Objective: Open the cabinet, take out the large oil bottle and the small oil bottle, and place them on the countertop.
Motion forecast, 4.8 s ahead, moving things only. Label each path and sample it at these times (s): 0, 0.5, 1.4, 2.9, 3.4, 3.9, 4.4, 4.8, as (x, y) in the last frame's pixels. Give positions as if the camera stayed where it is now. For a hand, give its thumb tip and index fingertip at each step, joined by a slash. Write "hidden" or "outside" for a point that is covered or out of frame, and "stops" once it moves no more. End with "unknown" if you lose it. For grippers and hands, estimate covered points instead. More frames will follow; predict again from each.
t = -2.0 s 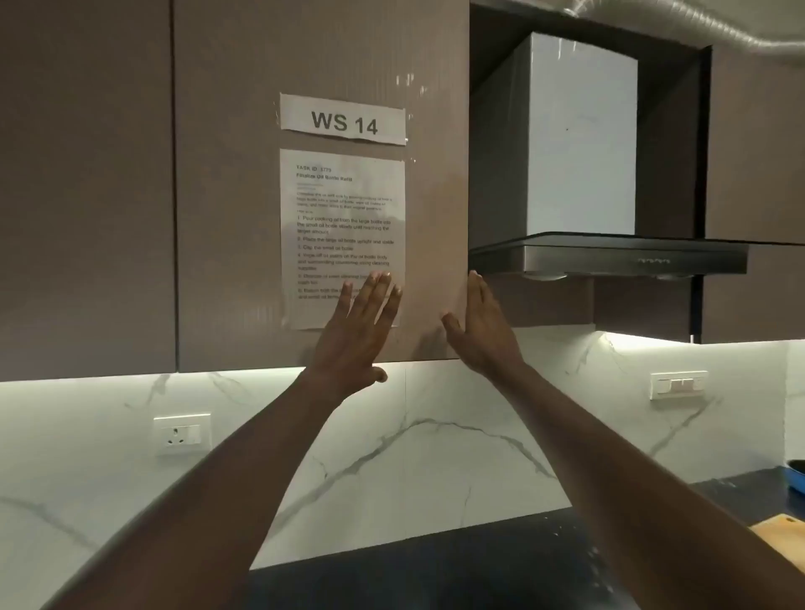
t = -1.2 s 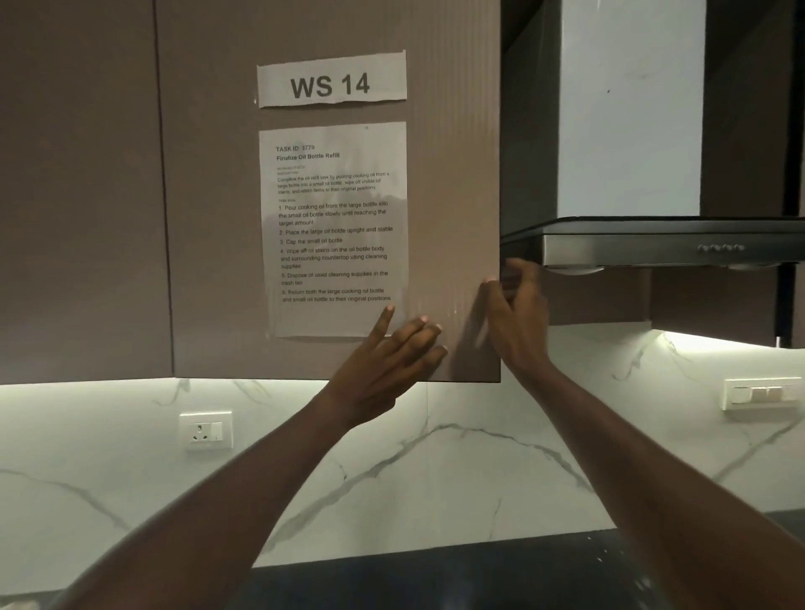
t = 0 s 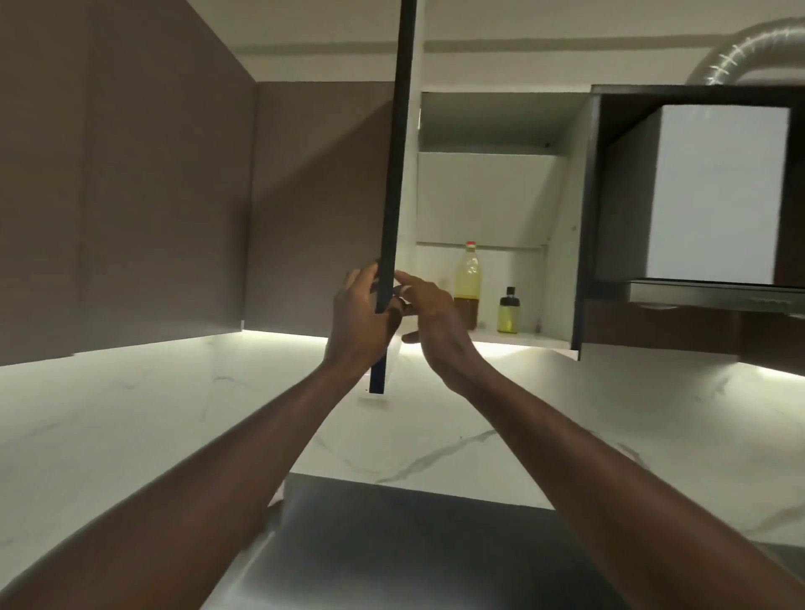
brown cabinet door with paper notices: (400, 189) (349, 177) (298, 252) stops
large clear plastic oil bottle: (468, 289) (468, 289) (468, 289) (471, 288) (472, 289) (462, 365) (464, 456) (454, 502)
small glass oil bottle with black collar: (508, 316) (508, 316) (508, 316) (507, 315) (511, 319) (517, 389) (512, 489) (505, 538)
red bottle cap: (470, 244) (470, 244) (470, 244) (475, 247) (476, 238) (467, 303) (468, 401) (456, 458)
black cap with yellow oil brush: (511, 292) (511, 292) (511, 292) (509, 293) (513, 292) (522, 354) (515, 455) (505, 511)
left hand: (400, 296)/(389, 266) (291, 296)/(297, 280) (468, 299)/(457, 257) (482, 304)/(456, 289) (486, 307)/(455, 286) (481, 392)/(449, 363) (480, 486)/(452, 455) (472, 531)/(446, 499)
right hand: (409, 278)/(391, 273) (304, 309)/(286, 309) (493, 296)/(509, 269) (494, 316)/(512, 307) (498, 319)/(519, 305) (504, 391)/(528, 373) (500, 491)/(520, 470) (497, 545)/(509, 520)

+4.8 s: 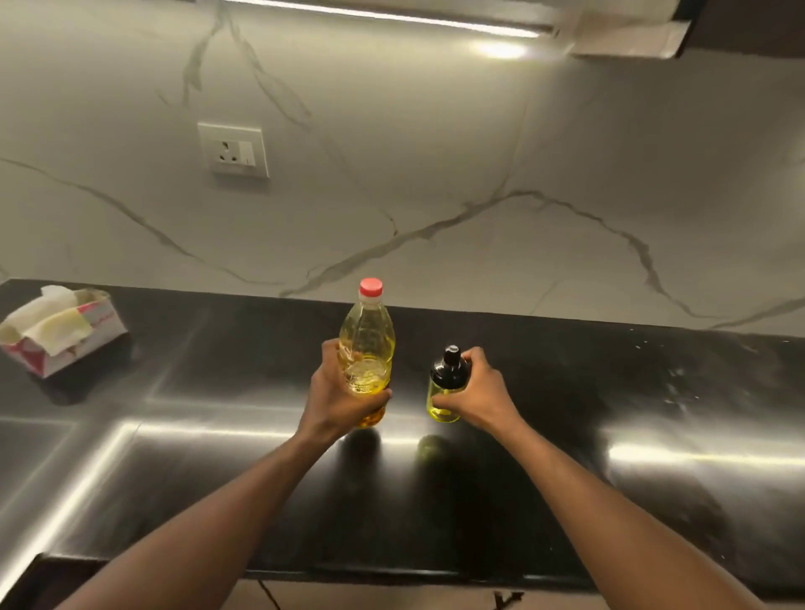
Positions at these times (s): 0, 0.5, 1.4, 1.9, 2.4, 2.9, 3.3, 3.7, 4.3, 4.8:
large clear plastic oil bottle: (366, 356) (350, 370) stops
small glass oil bottle with black collar: (447, 394) (438, 408) stops
red bottle cap: (371, 287) (348, 310) stops
black cap with yellow oil brush: (452, 358) (445, 379) stops
left hand: (394, 395)/(354, 348) (378, 399)/(340, 358) (324, 371)/(263, 266) unknown
right hand: (433, 404)/(456, 365) (428, 418)/(447, 381) (405, 388)/(435, 301) unknown

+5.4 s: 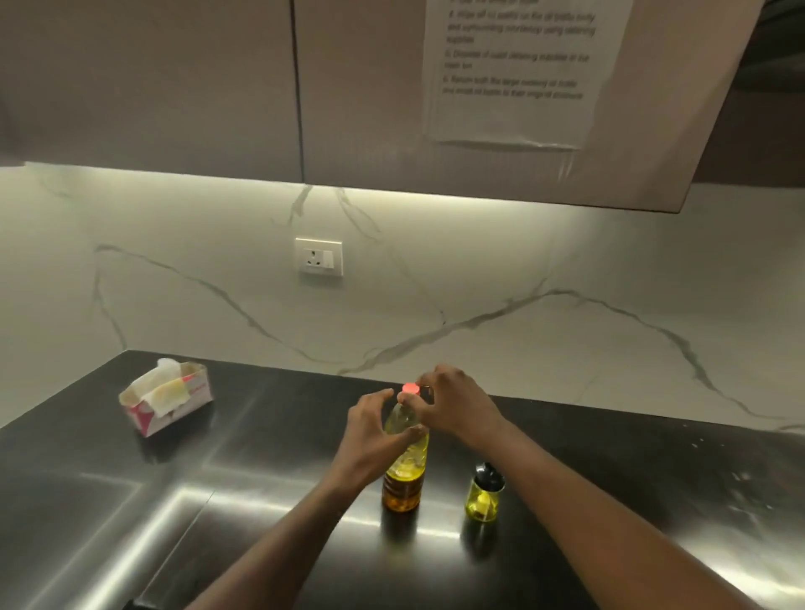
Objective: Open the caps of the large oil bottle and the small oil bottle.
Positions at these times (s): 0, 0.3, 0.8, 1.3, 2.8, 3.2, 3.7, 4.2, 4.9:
red bottle cap: (411, 389) (411, 388) (410, 387) (408, 376) hidden (550, 575) stops
black cap with yellow oil brush: (489, 472) (489, 472) (489, 472) (489, 472) (489, 472) (487, 470) (493, 456) (572, 465) (580, 539)
left hand: (419, 433)/(391, 394) (423, 423)/(404, 399) (421, 418)/(405, 400) (422, 423)/(401, 398) (486, 531)/(468, 488) (507, 497)/(468, 452) (505, 493)/(474, 453) (538, 483)/(514, 434) (539, 519)/(535, 473)
right hand: (402, 394)/(418, 390) (397, 393)/(416, 400) (402, 400)/(395, 380) (405, 384)/(401, 373) (517, 518)/(531, 489) (476, 461)/(489, 456) (496, 451)/(489, 443) (582, 480)/(588, 468) (581, 555)/(592, 542)

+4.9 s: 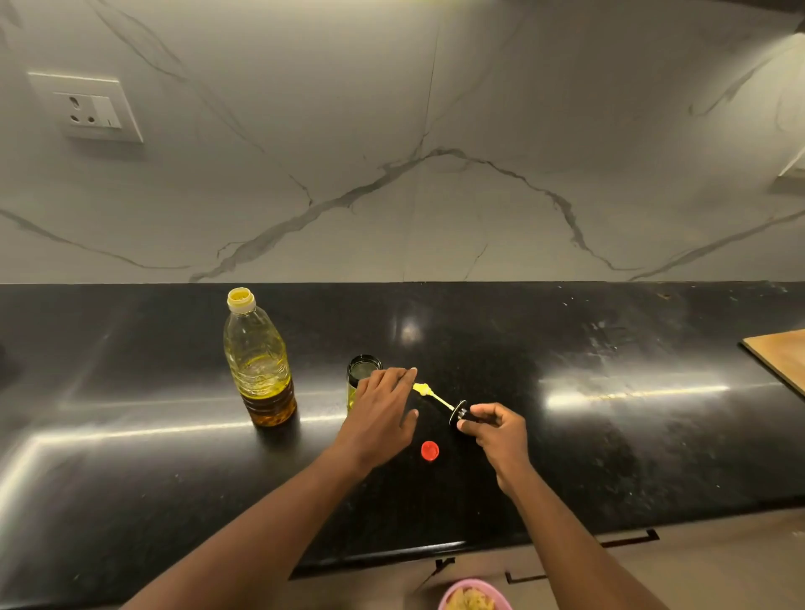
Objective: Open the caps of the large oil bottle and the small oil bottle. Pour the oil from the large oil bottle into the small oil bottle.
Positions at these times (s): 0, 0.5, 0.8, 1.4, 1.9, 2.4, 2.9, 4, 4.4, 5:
large clear plastic oil bottle: (259, 362) (259, 362) (259, 362) (251, 365) (230, 421) (262, 461) (269, 450) (261, 437) (258, 435) (257, 432)
black cap with yellow oil brush: (458, 413) (438, 420) stops
left hand: (416, 406)/(413, 362) (365, 345)/(356, 323) (231, 327)/(198, 294) (244, 372)/(237, 341) (207, 388)/(254, 384) (270, 480)/(284, 428) (281, 450)/(291, 426) (277, 432)/(284, 413) stops
right hand: (458, 427)/(469, 413) (391, 376)/(403, 342) (241, 402)/(287, 327) (240, 381)/(271, 334) (212, 391)/(268, 366) (270, 419)/(310, 407) (285, 403)/(310, 408) (283, 387)/(307, 399) (282, 386)/(308, 397) (278, 384)/(311, 394)

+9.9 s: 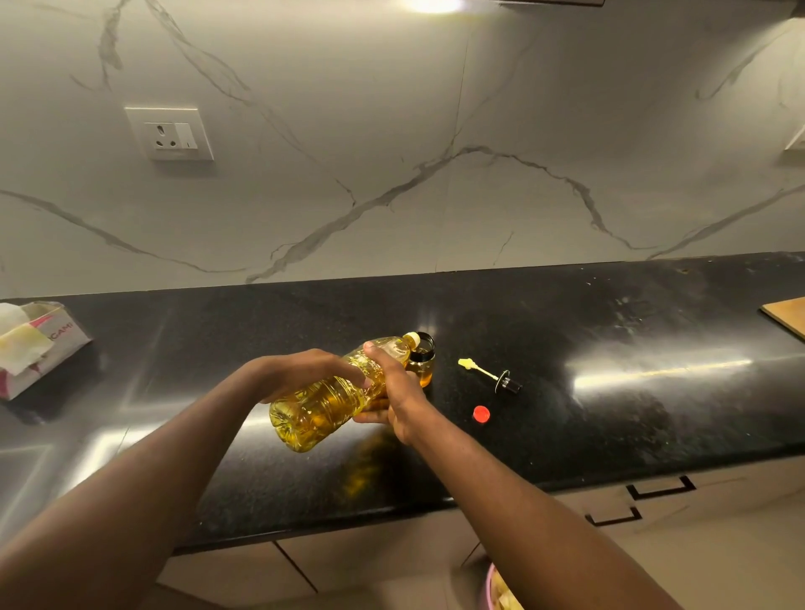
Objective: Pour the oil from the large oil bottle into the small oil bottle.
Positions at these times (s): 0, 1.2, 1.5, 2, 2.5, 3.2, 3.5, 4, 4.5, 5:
large clear plastic oil bottle: (341, 391) (342, 392) (343, 391) (342, 392) (342, 395) (355, 403) (358, 399) (340, 346) (315, 340) (311, 338)
left hand: (366, 379)/(353, 378) (368, 382)/(354, 379) (368, 381)/(355, 380) (367, 382)/(355, 380) (367, 383)/(356, 381) (372, 404)/(368, 386) (371, 408)/(368, 382) (349, 370)/(337, 333) (328, 365)/(311, 330) (319, 354)/(278, 311)
right hand: (363, 347)/(382, 364) (366, 348)/(383, 366) (365, 347)/(378, 366) (363, 348)/(380, 366) (364, 349)/(382, 367) (364, 365)/(382, 375) (362, 369)/(381, 368) (323, 345)/(354, 314) (299, 352)/(322, 314) (323, 345)/(337, 298)

